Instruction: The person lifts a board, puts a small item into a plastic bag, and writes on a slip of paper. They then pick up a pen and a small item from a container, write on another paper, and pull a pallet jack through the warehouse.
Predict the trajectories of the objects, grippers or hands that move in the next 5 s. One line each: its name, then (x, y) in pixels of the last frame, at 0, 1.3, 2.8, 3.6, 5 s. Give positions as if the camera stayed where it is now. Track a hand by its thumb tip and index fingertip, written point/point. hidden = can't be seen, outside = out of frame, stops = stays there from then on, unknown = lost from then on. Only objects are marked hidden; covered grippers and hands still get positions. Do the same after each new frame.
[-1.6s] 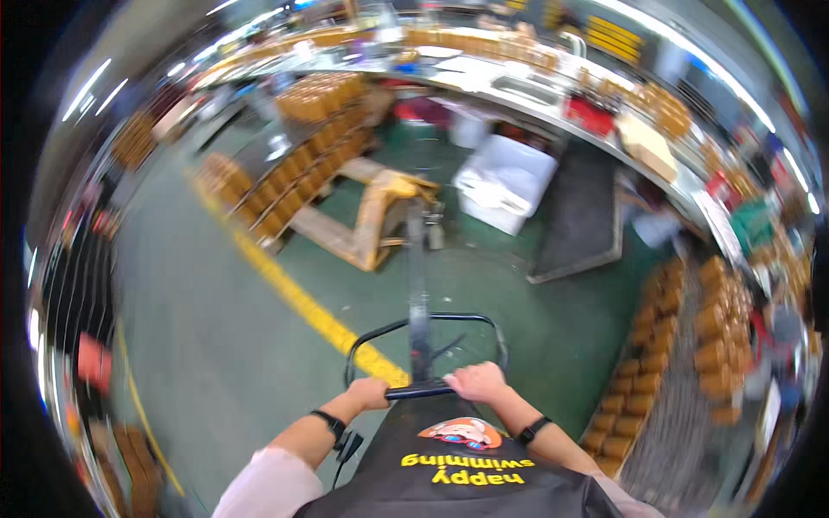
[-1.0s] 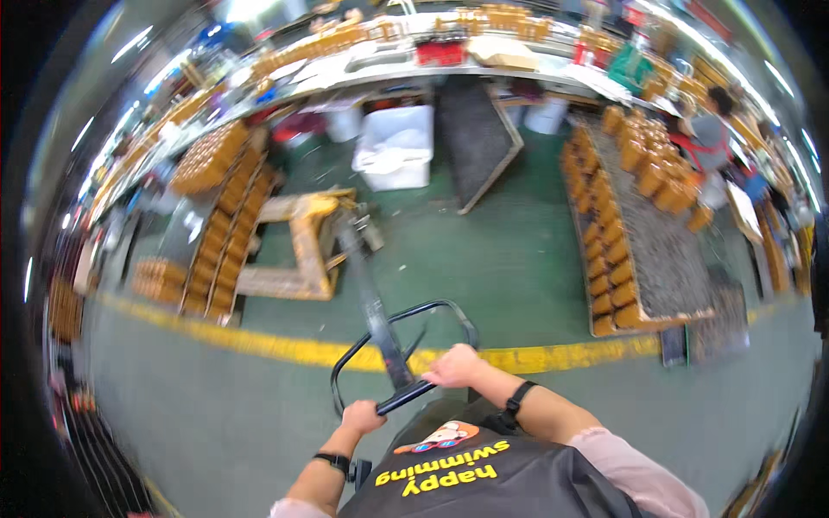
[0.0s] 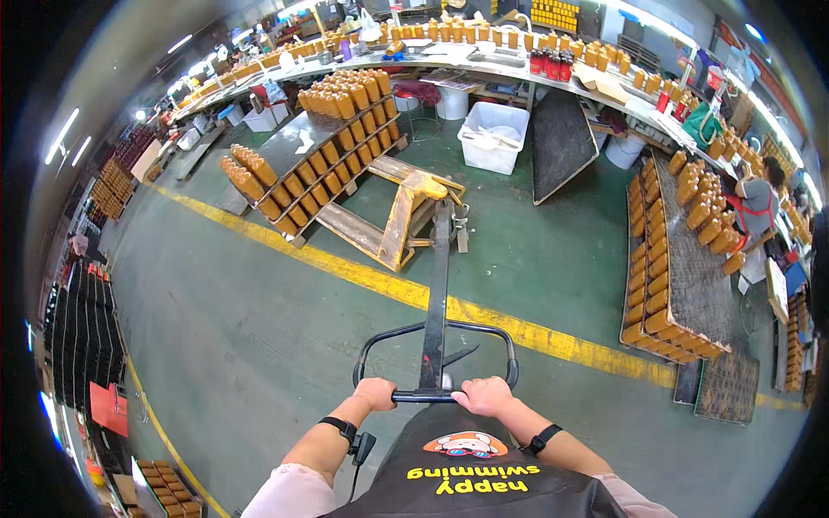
yellow pallet jack: (422, 194) (419, 242) (427, 326) (424, 369) (449, 465)
pallet stacked with brown bottles: (317, 152) (334, 175) (365, 235) (380, 273) (416, 384)
left hand: (393, 402)/(389, 396) (421, 452)/(419, 445) outside/(459, 515) outside outside
right hand: (455, 394)/(472, 393) (501, 448)/(508, 436) (543, 497)/(540, 484) (552, 507)/(548, 496) outside/(593, 512)

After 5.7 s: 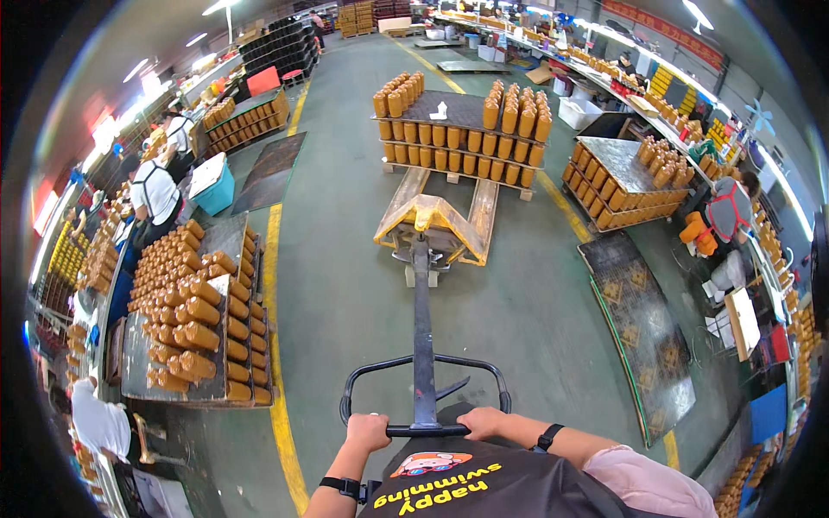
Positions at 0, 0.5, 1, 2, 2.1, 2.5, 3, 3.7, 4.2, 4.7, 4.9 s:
yellow pallet jack: (426, 218) (411, 242) (420, 254) (426, 342) (429, 344) (443, 382) (451, 425) (481, 455) (493, 461) (507, 485) (505, 493)
pallet stacked with brown bottles: (461, 133) (454, 148) (453, 151) (448, 227) (451, 229) (460, 269) (467, 313) (496, 371) (528, 379) (543, 420) (537, 435)
left hand: (383, 435)/(381, 430) (397, 474)/(393, 468) (422, 485)/(416, 478) outside outside outside outside outside outside outside outside
right hand: (467, 440)/(466, 429) (480, 467)/(476, 455) (503, 469)/(499, 459) (552, 509)/(549, 499) (557, 510)/(554, 499) outside/(568, 513) outside outside outside outside outside

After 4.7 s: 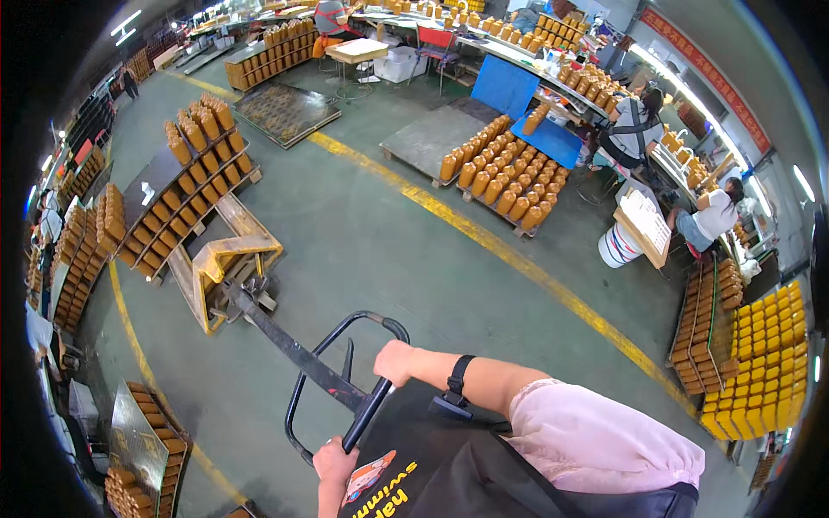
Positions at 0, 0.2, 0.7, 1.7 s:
yellow pallet jack: (219, 267) (222, 275) (232, 287) (276, 335)
pallet stacked with brown bottles: (176, 190) (177, 199) (184, 203) (195, 251)
left hand: (354, 451)/(342, 451) (358, 459)/(346, 460) (365, 472)/(350, 474) (447, 495)/(436, 497)
right hand: (397, 379)/(392, 376) (400, 388)/(393, 386) (405, 404)/(399, 403) (492, 431)/(483, 423)

